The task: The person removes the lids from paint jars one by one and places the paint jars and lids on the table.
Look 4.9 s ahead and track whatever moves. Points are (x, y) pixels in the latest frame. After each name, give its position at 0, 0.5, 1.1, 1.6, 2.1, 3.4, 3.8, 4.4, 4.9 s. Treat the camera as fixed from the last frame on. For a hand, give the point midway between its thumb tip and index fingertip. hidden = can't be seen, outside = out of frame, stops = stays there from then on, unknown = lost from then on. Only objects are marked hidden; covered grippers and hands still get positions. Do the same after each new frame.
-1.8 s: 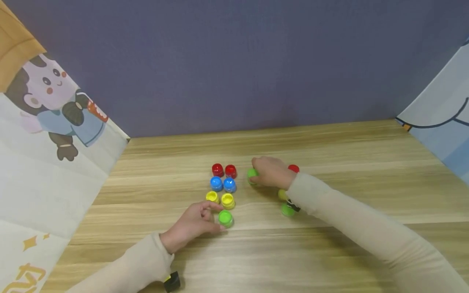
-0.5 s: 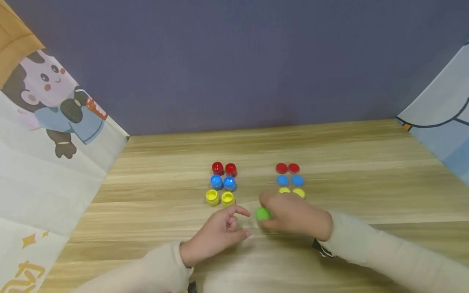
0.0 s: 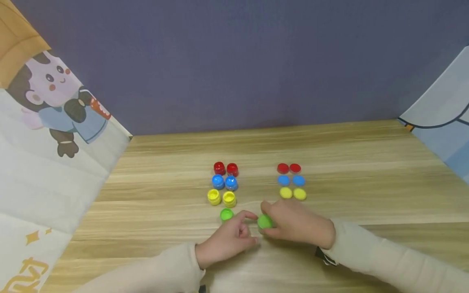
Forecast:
left hand: (261, 231) (266, 230) (271, 232) (273, 232) (273, 231) (273, 237) stops

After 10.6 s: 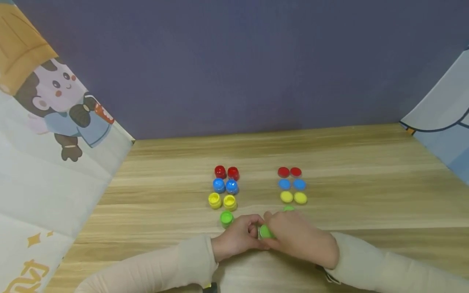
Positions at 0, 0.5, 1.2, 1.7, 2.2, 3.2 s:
green paint jar: (262, 234) (263, 234) (259, 237) (248, 234) (220, 215) (211, 212)
green jar lid: (266, 231) (266, 232) (286, 215) (295, 212) (301, 211) (303, 211)
left hand: (272, 242) (272, 240) (265, 244) (254, 239) (225, 218) (214, 217)
right hand: (268, 238) (269, 238) (290, 220) (300, 218) (305, 218) (308, 217)

